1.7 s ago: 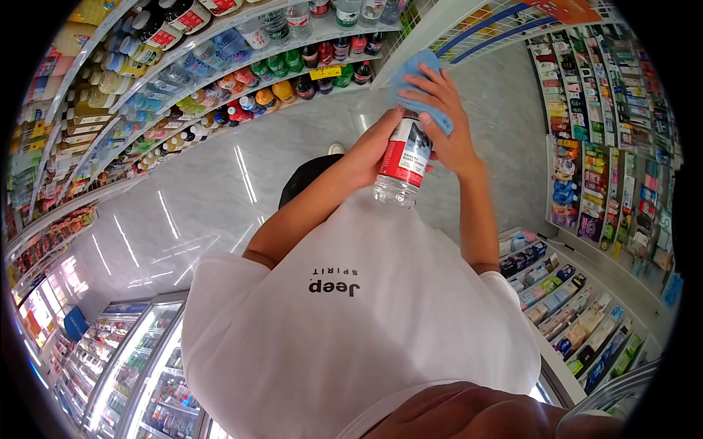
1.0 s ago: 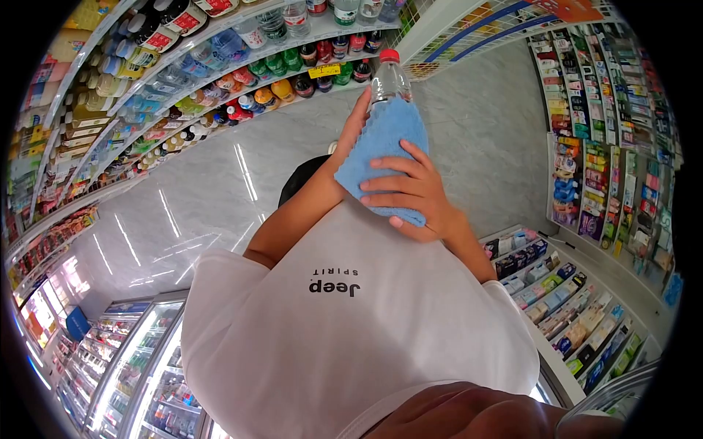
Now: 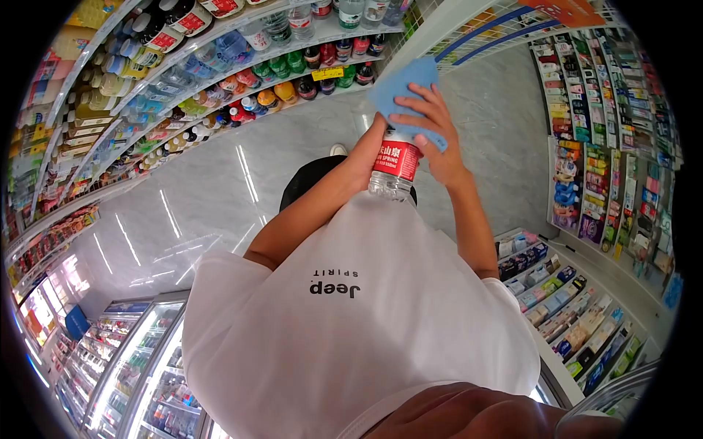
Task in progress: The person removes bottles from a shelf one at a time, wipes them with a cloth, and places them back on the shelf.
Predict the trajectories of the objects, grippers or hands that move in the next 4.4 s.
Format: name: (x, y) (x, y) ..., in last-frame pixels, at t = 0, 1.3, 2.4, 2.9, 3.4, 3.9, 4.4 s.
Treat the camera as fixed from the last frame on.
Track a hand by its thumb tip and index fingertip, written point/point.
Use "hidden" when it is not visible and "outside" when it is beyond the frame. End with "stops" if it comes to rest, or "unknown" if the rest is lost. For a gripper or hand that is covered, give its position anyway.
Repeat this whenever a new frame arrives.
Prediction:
blue cloth: (406, 97) (413, 97) (412, 156) (389, 170) (432, 99) (448, 128) (425, 99)
water bottle with red cap and red label: (397, 154) (399, 155) (378, 93) (405, 109) (419, 163) (409, 175) (391, 111)
left hand: (387, 108)/(413, 123) (381, 100)/(411, 113) (399, 90)/(367, 69) (422, 140)/(394, 83) (431, 176)/(439, 156) (427, 190)/(443, 164) (413, 114)/(403, 75)
right hand: (417, 133)/(397, 118) (409, 135)/(395, 123) (446, 135)/(417, 120) (421, 132)/(394, 121) (491, 101)/(456, 85) (503, 142)/(460, 117) (449, 128)/(432, 96)

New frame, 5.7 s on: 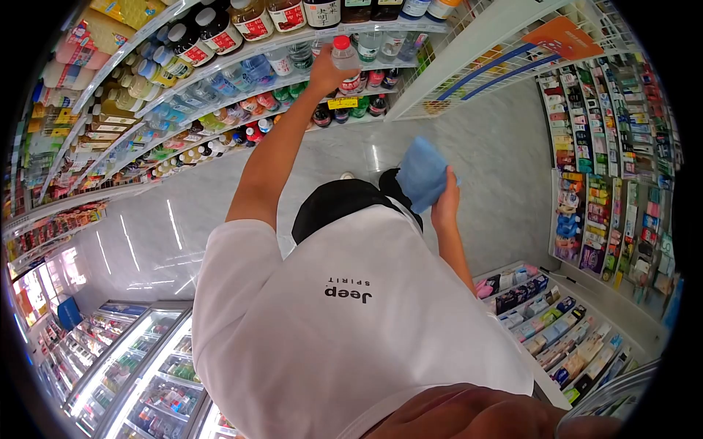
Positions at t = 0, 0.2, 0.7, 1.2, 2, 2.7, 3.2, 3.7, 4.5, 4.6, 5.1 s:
blue cloth: (422, 173) (428, 179) (429, 188) (433, 188) (426, 183) (425, 183) (424, 186) (422, 184) stops
water bottle with red cap and red label: (346, 66) (349, 56) (351, 52) (351, 49) stops
left hand: (359, 73)/(337, 47) (357, 67)/(342, 41) (356, 62)/(345, 39) (358, 59)/(343, 37) (354, 52)/(340, 39) (354, 43)/(336, 48) (357, 41)/(339, 48) (343, 47)/(331, 43) (334, 48)/(315, 43) (334, 49)/(315, 43) (336, 56)/(314, 37)
right hand: (452, 167)/(438, 165) (455, 173)/(443, 172) (453, 184)/(440, 183) (458, 185)/(446, 184) (455, 179)/(438, 180) (450, 179)/(436, 180) (448, 180)/(434, 182) (447, 176)/(431, 178) (447, 178)/(430, 178) (447, 179)/(430, 178) (443, 174)/(429, 175)

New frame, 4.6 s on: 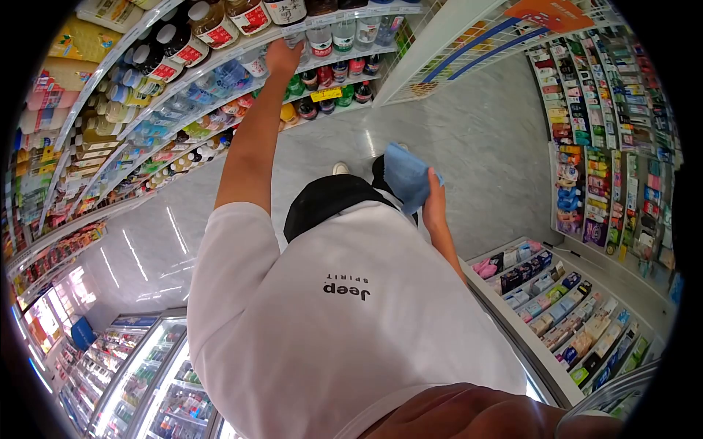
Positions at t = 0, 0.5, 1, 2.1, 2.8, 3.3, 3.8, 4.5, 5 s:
blue cloth: (406, 177) (404, 174) (403, 174) (410, 148) (381, 117) (371, 173) (392, 108) (356, 167) (361, 133)
clear water bottle with white cap and red-white label: (293, 43) (297, 46) (299, 53) (356, 136) (382, 170) (377, 146) (388, 173) (364, 155) (371, 171)
left hand: (306, 43)/(287, 40) (308, 51)/(283, 34) (305, 61)/(292, 37) (326, 101)/(368, 114) (369, 121)/(396, 127) (355, 111)/(393, 120) (374, 128)/(406, 148) (337, 122)/(377, 124) (344, 125)/(382, 129)
right hand: (434, 168)/(417, 168) (430, 164)/(417, 165) (430, 163)/(414, 164) (441, 144)/(418, 133) (384, 152)/(372, 134) (379, 221)/(361, 203) (406, 121)/(394, 99) (374, 203)/(353, 179) (378, 166)/(361, 141)

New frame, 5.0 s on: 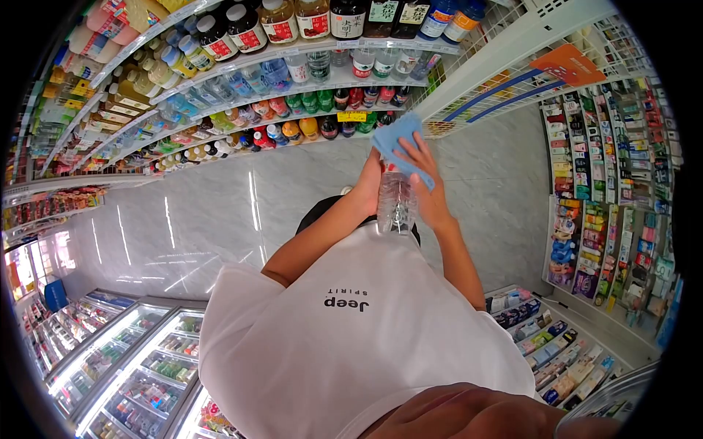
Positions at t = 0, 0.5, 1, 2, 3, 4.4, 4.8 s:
blue cloth: (401, 144) (393, 171) (416, 134) (412, 135) (399, 170) (414, 174) (415, 172)
clear water bottle with white cap and red-white label: (397, 184) (392, 164) (401, 187) (403, 185) (397, 159) (385, 150) (389, 142)
left hand: (381, 137)/(412, 148) (374, 130)/(407, 139) (388, 138)/(416, 154) (392, 141)/(416, 152) (384, 132)/(414, 138) (366, 122)/(388, 128) (380, 122)/(405, 123)
right hand: (412, 174)/(398, 152) (403, 210)/(387, 189) (429, 160)/(413, 137) (423, 160)/(410, 137) (412, 211)/(391, 185) (412, 209)/(413, 174) (447, 186)/(422, 154)

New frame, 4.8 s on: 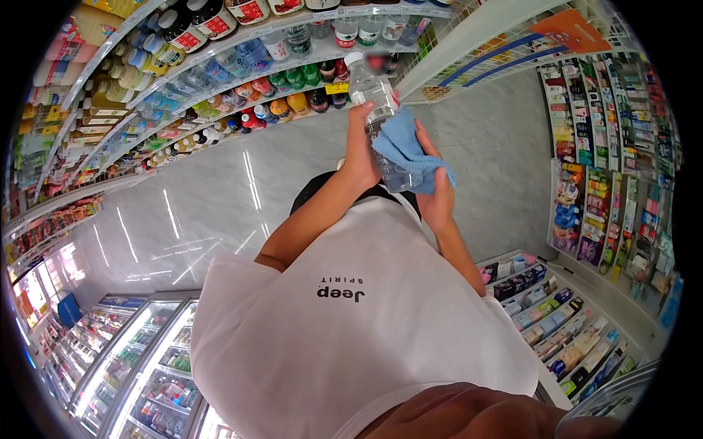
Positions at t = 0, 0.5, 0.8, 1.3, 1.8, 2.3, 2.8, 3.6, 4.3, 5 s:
blue cloth: (409, 151) (450, 145) (448, 116) (406, 156) (433, 183) (443, 126) (425, 105) (438, 106) (431, 115) (430, 115)
clear water bottle with white cap and red-white label: (378, 119) (385, 136) (401, 156) (394, 137) (395, 136) (408, 186) (399, 180) (350, 81) (328, 43) (326, 37)
left hand: (365, 98)/(395, 96) (366, 105)/(403, 120) (393, 124)/(418, 142) (368, 106)/(409, 115) (395, 120)/(407, 117) (414, 160)/(440, 178) (415, 157)/(429, 160) (366, 94)/(346, 69) (337, 51)/(318, 29) (332, 44)/(316, 29)
right hand: (445, 166)/(416, 130) (499, 155)/(474, 133) (471, 123)/(448, 98) (424, 199)/(404, 164) (473, 174)/(444, 165) (484, 127)/(446, 121) (469, 105)/(437, 103) (472, 92)/(450, 86) (457, 97)/(439, 100) (455, 98)/(437, 102)

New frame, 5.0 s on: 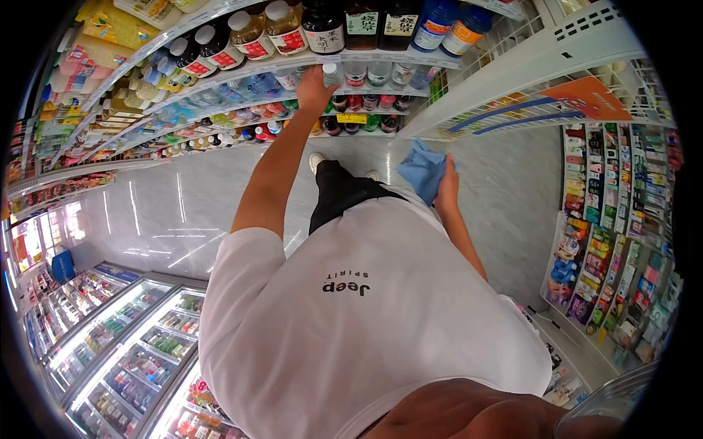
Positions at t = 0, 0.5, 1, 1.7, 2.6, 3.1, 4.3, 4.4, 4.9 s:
blue cloth: (422, 170) (421, 172) (420, 174) (413, 173) (410, 174) (412, 175) (294, 147) (263, 177) (236, 270)
water bottle with green label: (305, 77) (305, 77) (305, 77) (305, 77) (304, 76) (304, 82) (315, 209) (295, 220) (248, 247)
left hand: (338, 85)/(323, 67) (338, 78)/(321, 66) (332, 78)/(317, 71) (314, 75)/(293, 79) (311, 78)/(292, 72) (316, 88)/(291, 72) (296, 172)/(330, 176) (272, 181)/(309, 179) (228, 215)/(264, 219)
right hand: (450, 156)/(432, 157) (449, 159)/(432, 159) (447, 160)/(429, 161) (441, 159)/(423, 160) (437, 160)/(420, 161) (438, 160)/(421, 161) (304, 162)/(288, 140) (275, 198)/(262, 174) (245, 299)/(240, 266)

